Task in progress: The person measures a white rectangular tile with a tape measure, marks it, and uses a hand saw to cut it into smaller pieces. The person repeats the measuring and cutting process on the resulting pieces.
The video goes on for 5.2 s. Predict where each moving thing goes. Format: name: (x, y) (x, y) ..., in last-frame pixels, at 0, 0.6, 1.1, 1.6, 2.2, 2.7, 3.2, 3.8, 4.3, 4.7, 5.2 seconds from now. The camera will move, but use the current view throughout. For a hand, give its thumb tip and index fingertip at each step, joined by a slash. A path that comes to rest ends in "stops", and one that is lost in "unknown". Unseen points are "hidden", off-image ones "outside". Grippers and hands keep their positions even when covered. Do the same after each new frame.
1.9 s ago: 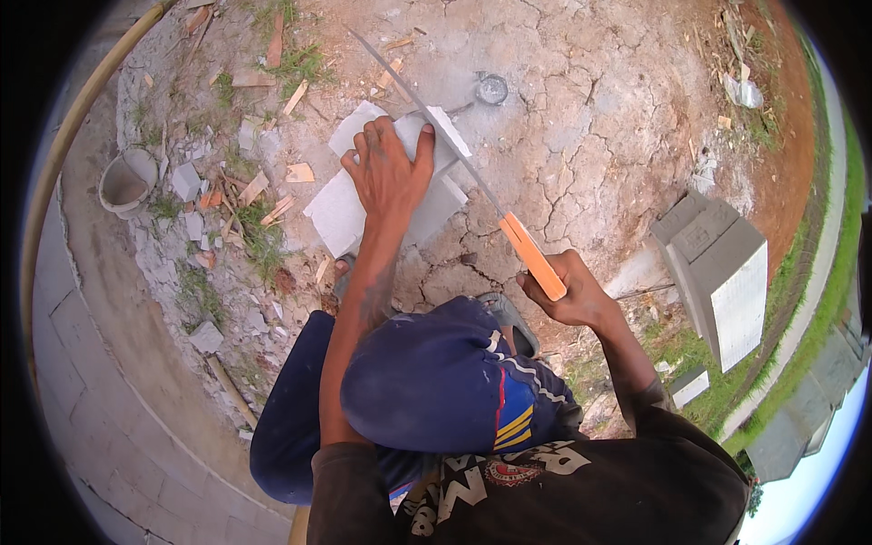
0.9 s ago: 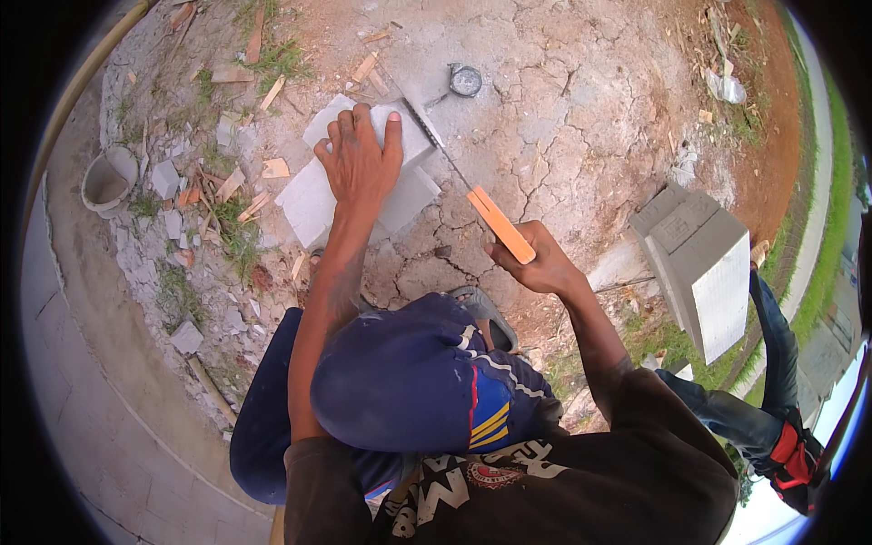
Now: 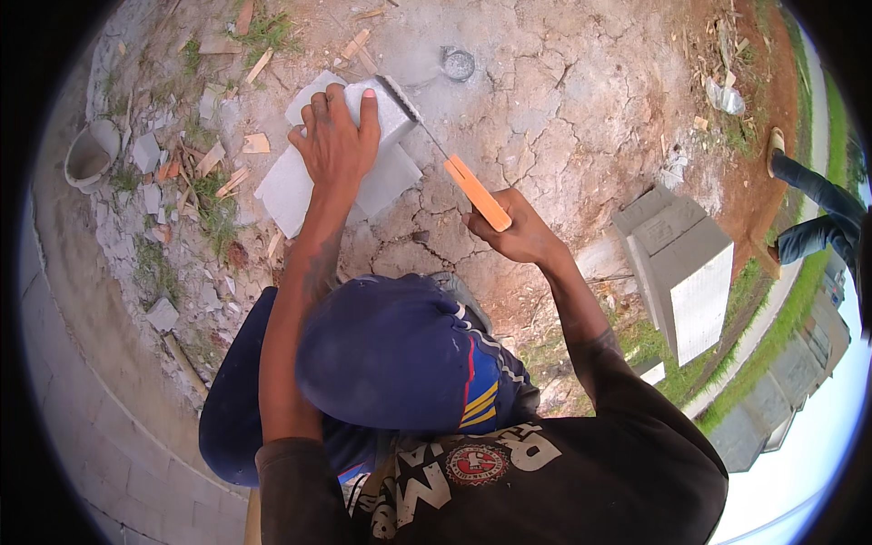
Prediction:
hand saw with orange handle and blue blade: (436, 144) (457, 203) (432, 143) (420, 124) (426, 154) (435, 133) (465, 137) (432, 160) (419, 137) (416, 129) (440, 155)
left hand: (370, 99)/(339, 99) (363, 102)/(334, 104) (362, 100)/(333, 103) (361, 97)/(330, 105) (343, 101)/(314, 109) (344, 97)/(319, 106) (346, 99)/(324, 102) (381, 103)/(339, 97) (383, 101)/(341, 94) (361, 95)/(340, 94) (362, 96)/(338, 94)
right hand: (467, 235)/(490, 245) (489, 290)/(509, 299) (482, 249)/(501, 257) (464, 228)/(482, 235) (481, 257)/(502, 265) (479, 210)/(491, 212) (486, 205)/(509, 223) (474, 245)/(490, 261) (457, 218)/(470, 233) (457, 205)/(472, 224) (486, 248)/(500, 264)

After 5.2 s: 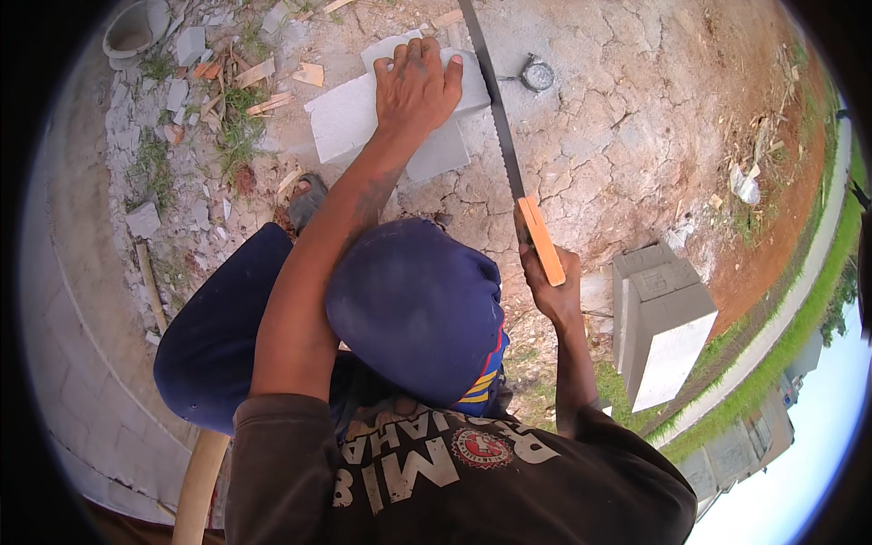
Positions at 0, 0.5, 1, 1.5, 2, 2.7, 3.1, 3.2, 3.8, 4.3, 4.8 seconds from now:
hand saw with orange handle and blue blade: (507, 147) (504, 150) (507, 134) (501, 112) (500, 112) (506, 167) (501, 161) (500, 177) (494, 133) (490, 124) (491, 108)
right hand: (520, 246)/(525, 265) (514, 234)/(523, 251) (515, 221)/(523, 238) (509, 200)/(519, 221) (511, 208)/(523, 228) (520, 267)/(529, 282) (508, 266)/(517, 278) (507, 283)/(514, 293) (506, 240)/(512, 246) (502, 230)/(508, 236) (496, 208)/(500, 212)

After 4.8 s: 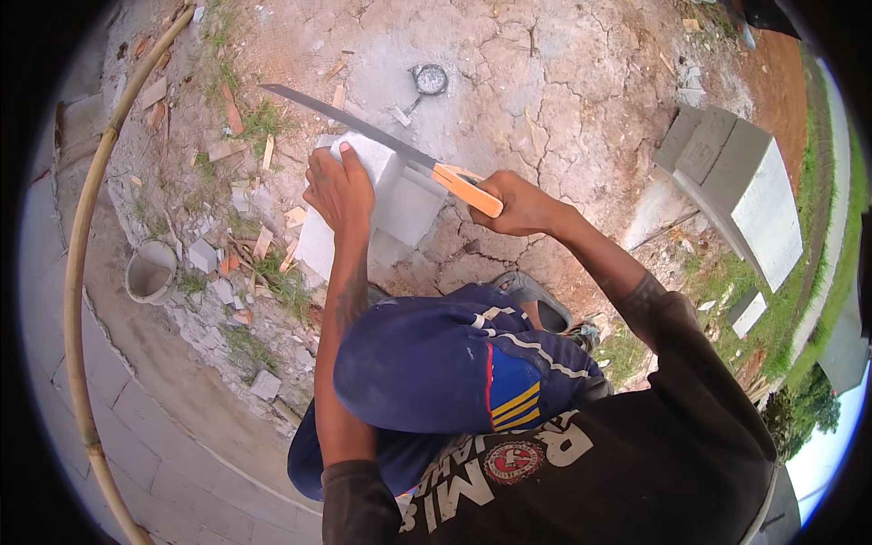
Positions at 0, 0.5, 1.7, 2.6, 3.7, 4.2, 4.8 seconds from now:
hand saw with orange handle and blue blade: (403, 149) (394, 149) (417, 133) (409, 152) (395, 136) (423, 166) (420, 166)
right hand: (479, 218)/(487, 216) (473, 211)/(486, 213) (466, 197)/(475, 198) (492, 220)/(504, 220) (476, 203)/(485, 201) (506, 233)/(518, 231) (509, 234)/(519, 232)

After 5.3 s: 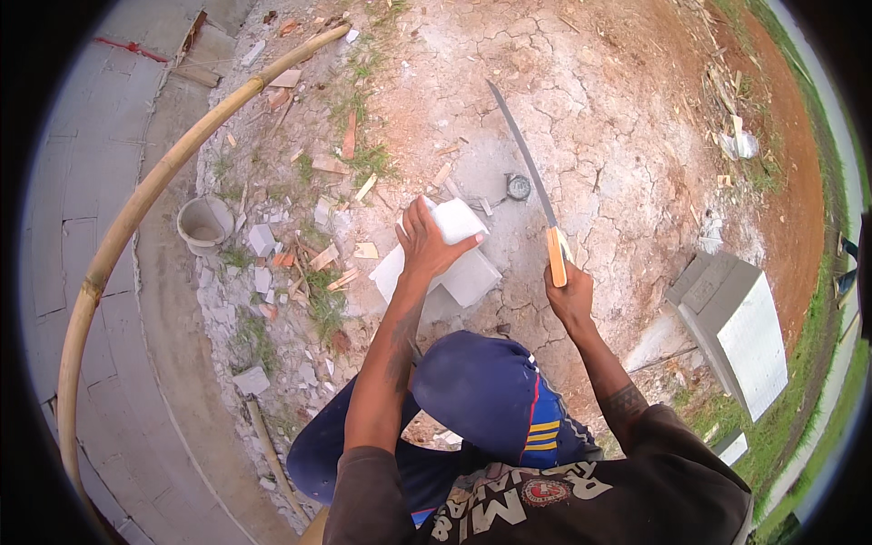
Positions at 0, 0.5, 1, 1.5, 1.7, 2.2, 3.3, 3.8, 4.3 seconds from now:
hand saw with orange handle and blue blade: (542, 198) (579, 200) (589, 194) stops
white rectangular block: (429, 245) (384, 257) (143, 421) (144, 506) hidden outside hidden hidden hidden
left hand: (468, 239)/(416, 198) (415, 271)/(361, 237) (176, 398)/(117, 367) (163, 491)/(88, 470) unknown
right hand: (546, 269)/(555, 272) (549, 286)/(583, 244) (478, 251)/(487, 190) (346, 342)/(303, 272) (323, 402)/(264, 344) (316, 456)/(259, 421) (388, 230)/(394, 186) (542, 231)/(559, 204) (546, 241)/(559, 235)

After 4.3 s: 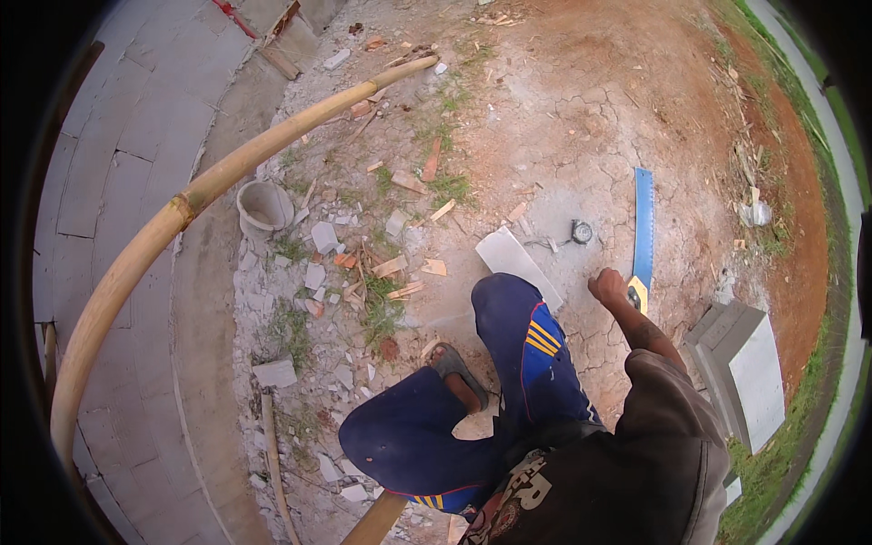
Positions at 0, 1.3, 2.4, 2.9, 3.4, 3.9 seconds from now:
tape measure with yellow tape: (582, 232) (548, 295) (588, 274) (591, 274) (589, 275) (580, 279)
left hand: (291, 463)/(214, 448) (530, 318)/(526, 299) (530, 316)/(530, 321) (538, 315)/(527, 325) (541, 311)/(523, 323) (551, 307)/(526, 318)
right hand: (595, 283)/(606, 280) (551, 309)/(539, 295) (593, 282)/(580, 274) (598, 279)/(586, 273) (587, 288)/(580, 273) (586, 286)/(574, 275)

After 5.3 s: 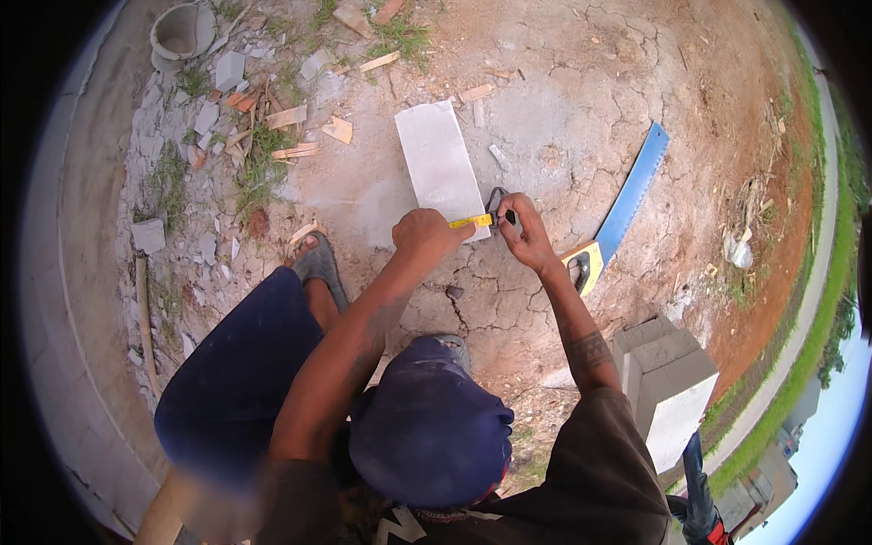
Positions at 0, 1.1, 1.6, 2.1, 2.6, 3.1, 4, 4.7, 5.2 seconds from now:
small grey marking shard: hidden (490, 132) (492, 126) (495, 136) (532, 165) (539, 208) (496, 235) (489, 227) (493, 226)
right hand: (500, 222)/(504, 213) (486, 136)/(492, 127) (490, 127)/(497, 127) (500, 139)/(504, 129) (530, 165)/(529, 156) (537, 212)/(536, 202) (494, 244)/(503, 232) (491, 225)/(498, 228) (494, 221)/(498, 223)

